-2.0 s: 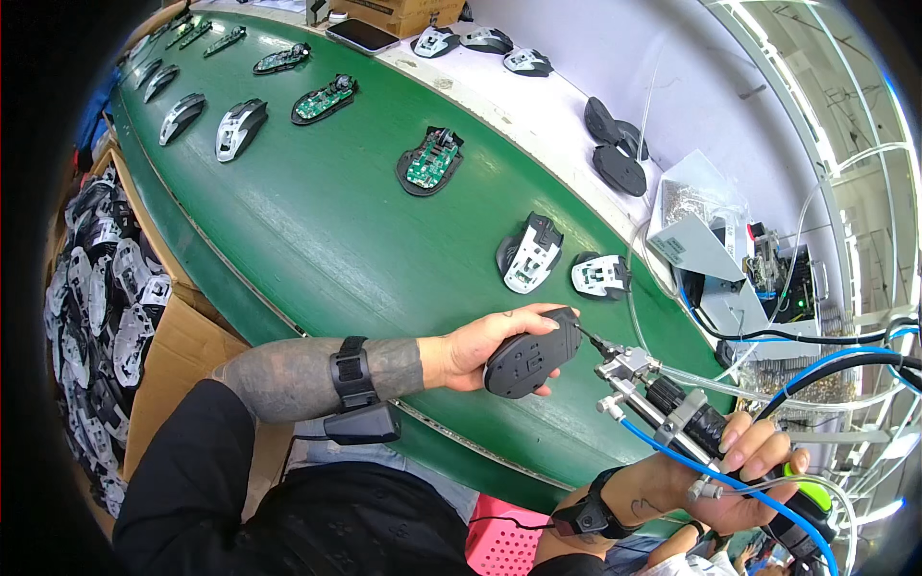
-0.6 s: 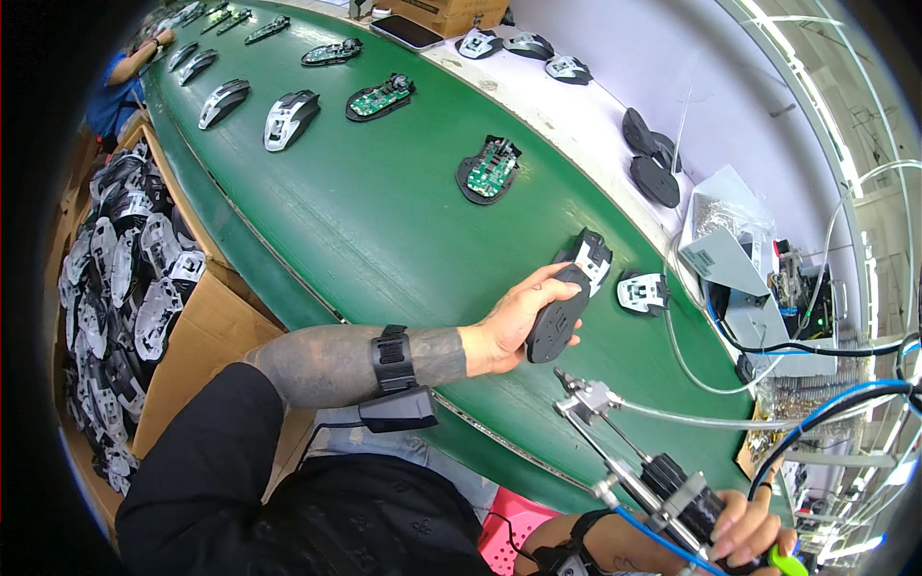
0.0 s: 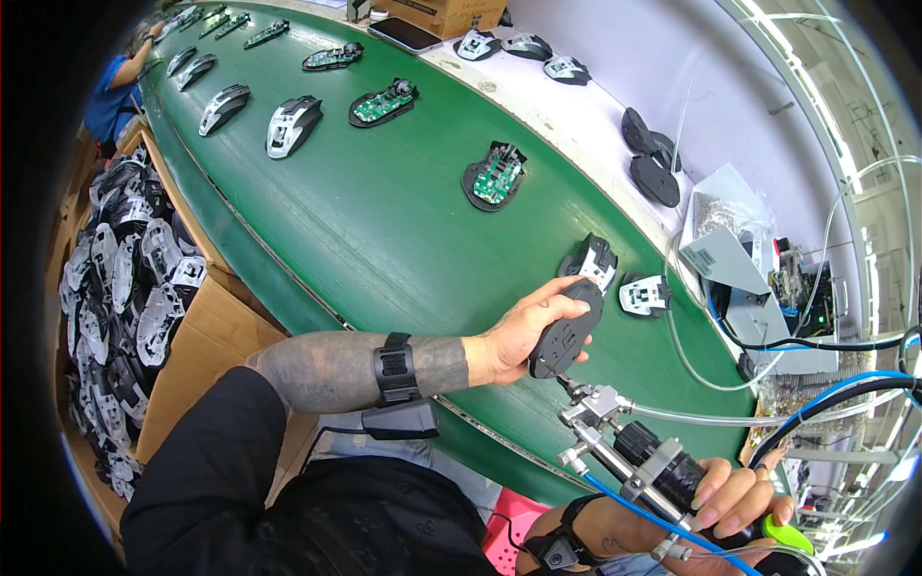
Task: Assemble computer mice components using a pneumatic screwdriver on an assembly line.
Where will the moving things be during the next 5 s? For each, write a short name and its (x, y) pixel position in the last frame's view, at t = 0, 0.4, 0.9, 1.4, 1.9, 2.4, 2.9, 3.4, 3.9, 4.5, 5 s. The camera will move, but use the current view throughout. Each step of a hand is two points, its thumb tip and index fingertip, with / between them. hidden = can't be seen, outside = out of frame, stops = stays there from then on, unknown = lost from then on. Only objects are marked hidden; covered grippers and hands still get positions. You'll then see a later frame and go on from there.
pneumatic screwdriver: (674, 475) (669, 489) (739, 547) (707, 485) (702, 467) (713, 495) (694, 469) (664, 516) (639, 505) (655, 516) (594, 458)
black and white mouse: (565, 330) (572, 356) (605, 424) (605, 424) hidden hidden hidden hidden hidden hidden hidden
black and white mouse: (644, 295) (644, 295) (642, 296) (551, 366) (548, 376) (549, 371) (546, 388) (539, 333) (537, 343) (517, 329) (501, 333)
left hand: (581, 307)/(591, 285) (596, 335)/(601, 314) (635, 322)/(656, 288) (575, 336)/(593, 310) (573, 346)/(595, 329) (567, 326)/(583, 326) (572, 349)/(592, 349) (552, 291)/(573, 286) (552, 298)/(576, 291) (547, 416)/(556, 405) (543, 422)/(560, 399)
right hand: (768, 549)/(779, 509) (764, 553)/(771, 518) (761, 559)/(779, 522) (771, 567)/(794, 513) (775, 554)/(793, 499) outside/(790, 536) (768, 565)/(785, 509) outside/(767, 559) outside/(755, 549) outside/(763, 558) outside/(751, 534)

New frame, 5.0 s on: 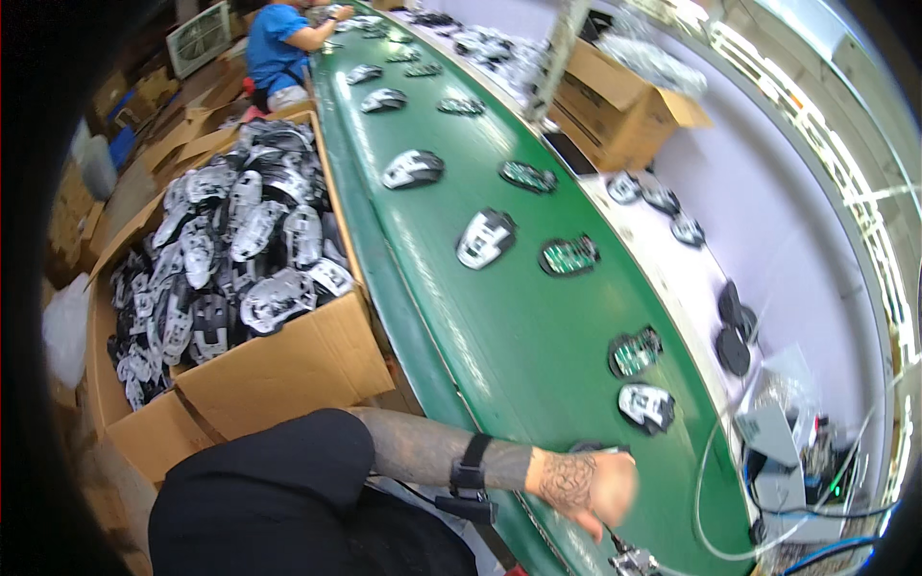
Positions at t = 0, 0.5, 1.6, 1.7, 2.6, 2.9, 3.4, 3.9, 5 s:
pneumatic screwdriver: (637, 563) hidden outside outside outside outside outside outside outside
black and white mouse: (598, 454) (618, 472) (660, 467) (659, 468) (648, 547) stops
black and white mouse: (645, 408) (645, 408) (645, 408) (645, 408) (645, 408) (680, 451) (656, 496) (655, 505) (631, 473)
left hand: (594, 533)/(616, 518) (640, 482)/(658, 455) (653, 456)/(657, 444) (652, 457)/(655, 445) (652, 534)/(668, 507) (657, 471)/(682, 448) (659, 475)/(667, 472) (659, 492)/(670, 489) (649, 458)/(655, 448)

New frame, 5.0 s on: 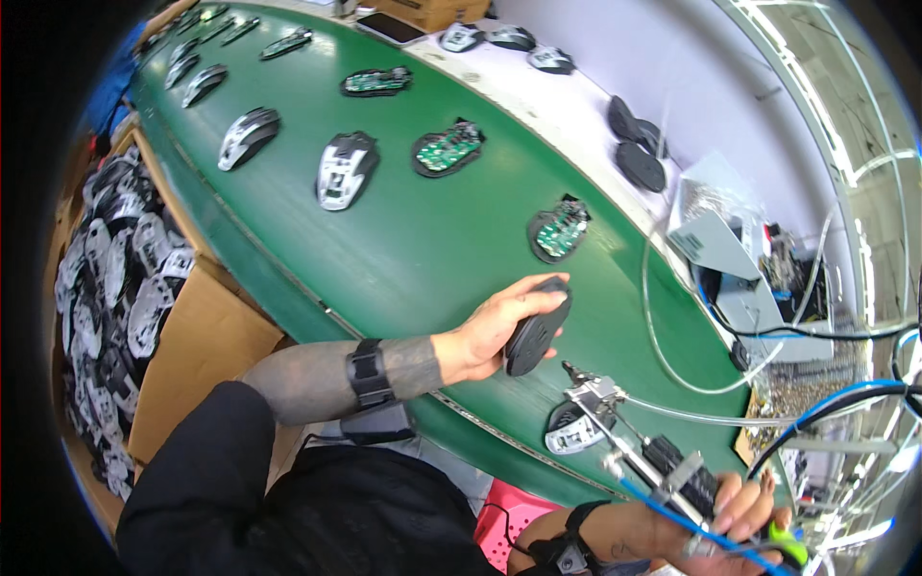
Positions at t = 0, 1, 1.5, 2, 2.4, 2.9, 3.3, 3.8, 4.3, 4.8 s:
pneumatic screwdriver: (689, 482) (674, 502) (637, 474) (677, 510) (673, 509) (678, 508) (681, 514) (671, 507) (681, 514) (692, 516)
black and white mouse: (537, 327) (527, 318) (532, 331) (589, 412) stops
white and black mouse shell: (346, 170) (346, 170) (346, 170) (346, 170) (346, 170) (535, 275) (542, 270) (540, 280) (540, 280) (559, 278)
mouse base with circuit board: (559, 229) (559, 229) (559, 229) (580, 233) (530, 273) hidden hidden hidden hidden hidden
white and black mouse shell: (248, 137) (248, 137) (248, 137) (248, 137) (248, 137) (248, 137) (248, 137) (321, 165) (494, 176) (500, 193)
left hand: (559, 301)/(568, 286) (545, 284)/(553, 268) (550, 295)/(569, 282) (605, 265)/(609, 225) (495, 224)/(499, 173) (553, 293)/(563, 257) (567, 294)/(571, 255) (354, 176)/(369, 135) (502, 192)/(511, 163) (568, 291)/(570, 239)
right hand: (772, 570)/(794, 511) outside/(783, 542) outside/(767, 514) outside/(766, 523) (740, 573)/(745, 521) (737, 573)/(746, 511) (756, 559)/(760, 507) (739, 546)/(753, 495) (729, 547)/(743, 496) (752, 550)/(758, 502)

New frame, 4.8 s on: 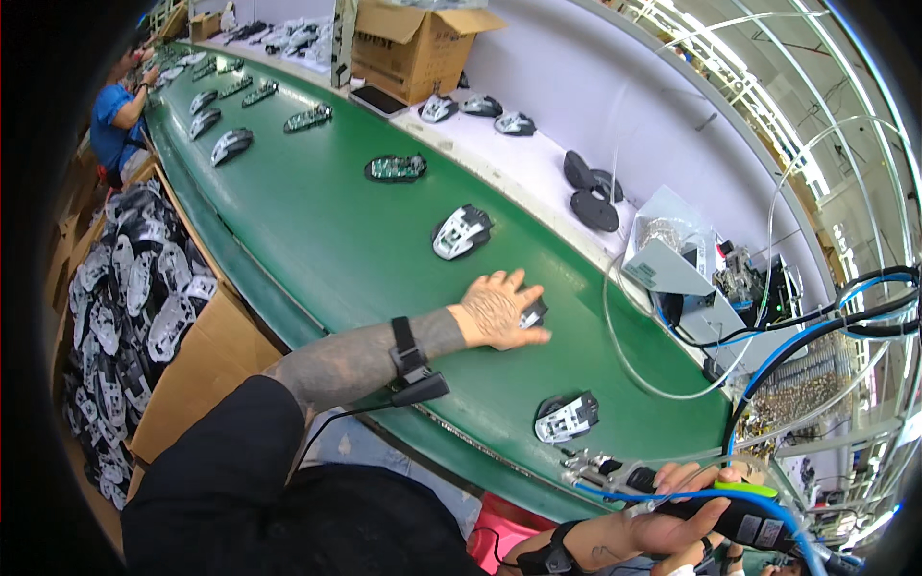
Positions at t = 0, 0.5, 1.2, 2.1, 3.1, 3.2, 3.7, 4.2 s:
pneumatic screwdriver: (663, 487) (663, 454) (657, 441) (654, 445) (642, 468) (642, 465) hidden hidden
white and black mouse shell: (527, 312) (523, 361) (520, 374) (520, 387) (491, 341) (489, 339) (516, 350) (516, 378)
mouse base with circuit board: hidden (523, 359) (518, 370) (519, 383) (490, 339) (489, 337) (513, 349) (513, 376)
left hand: (537, 325)/(536, 282) (534, 337)/(556, 329) (538, 351)/(561, 344) (539, 364)/(559, 361) (533, 401)/(534, 393) (529, 405)/(535, 391) (546, 347)/(552, 330) (545, 353)/(568, 352)
right hand: (731, 507)/(728, 468) (740, 528)/(752, 473) (742, 513)/(750, 457) (740, 513)/(745, 459) (736, 534)/(743, 474) (736, 531)/(742, 472) unknown

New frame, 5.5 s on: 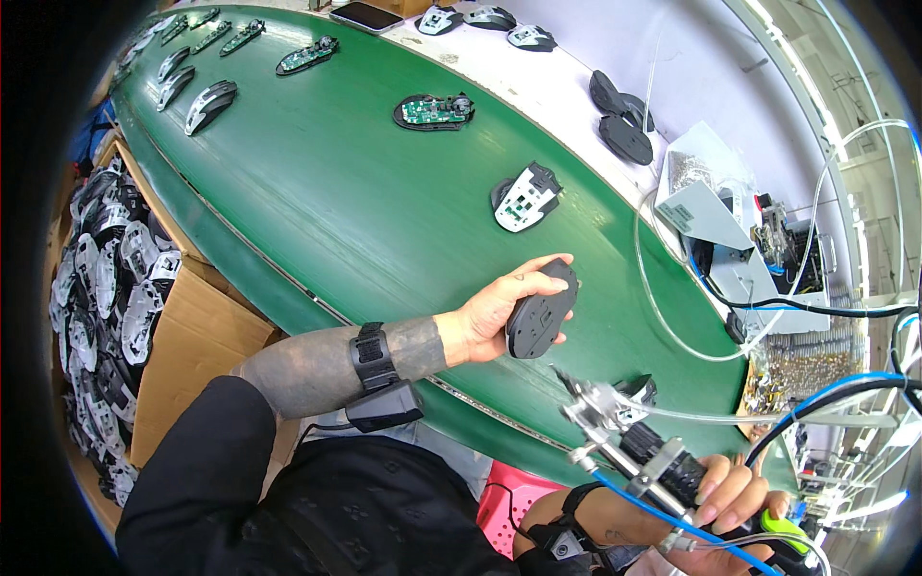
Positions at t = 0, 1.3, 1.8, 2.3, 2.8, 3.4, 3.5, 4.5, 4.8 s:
pneumatic screwdriver: (674, 472) (659, 444) (679, 485) (707, 469) (705, 438) (709, 444) (705, 441) (708, 442) (696, 431)
white and black mouse shell: (542, 308) (527, 307) (586, 371) stops
white and black mouse shell: (526, 197) (526, 197) (526, 197) (567, 273) (547, 346) (551, 355) (549, 355) (546, 354) (543, 347)
mouse base with circuit board: hidden hidden hidden (562, 266) (544, 343) (549, 354) (547, 353) (544, 353) (542, 347)
left hand: (558, 282)/(570, 264) (560, 291)/(574, 265) (593, 317)/(593, 270) (574, 258)/(581, 235) (562, 316)/(587, 296) (566, 328)/(594, 307) (566, 326)/(594, 307) (569, 322)/(590, 313) (570, 322)/(586, 311)
right hand: (762, 572)/(793, 501) (762, 549)/(783, 474) (759, 538)/(775, 471) (770, 499)/(782, 445) (785, 511)/(800, 465) (791, 514)/(798, 478) (789, 513)/(797, 475) (779, 521)/(799, 476) (773, 509)/(788, 469)

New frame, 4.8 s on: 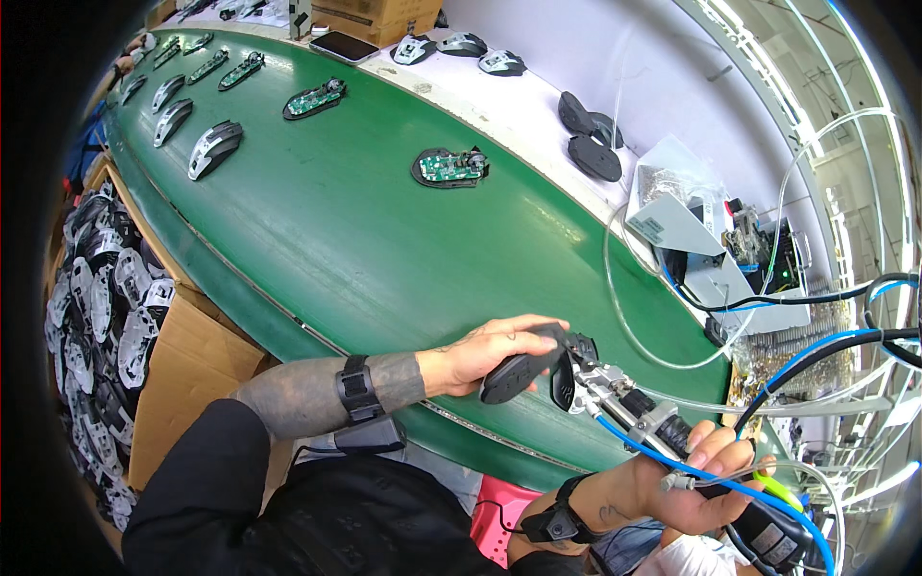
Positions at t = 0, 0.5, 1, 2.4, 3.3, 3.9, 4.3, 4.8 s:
pneumatic screwdriver: (671, 435) (633, 458) (635, 456) (578, 467) (671, 508) (659, 474) hidden hidden
white and black mouse shell: (523, 366) (512, 320) (512, 318) (542, 339) stops
mouse base with circuit board: (523, 366) (513, 320) (513, 318) hidden hidden hidden hidden hidden
white and black mouse shell: (215, 150) (215, 150) (215, 150) (238, 161) (504, 185) (491, 189) (434, 222) (434, 222)
left hand: (547, 341)/(564, 330) (519, 286)/(542, 273) (520, 285)/(536, 272) (279, 163)/(266, 133) (506, 210)/(526, 180) (507, 215)/(518, 193) (477, 217)/(489, 187) (215, 130)/(201, 104)
right hand: (757, 503)/(766, 463) (731, 530)/(748, 484) (737, 518)/(748, 474) (713, 513)/(692, 492) (709, 530)/(728, 488) (709, 502)/(734, 454) (721, 489)/(734, 440) (718, 475)/(717, 449)

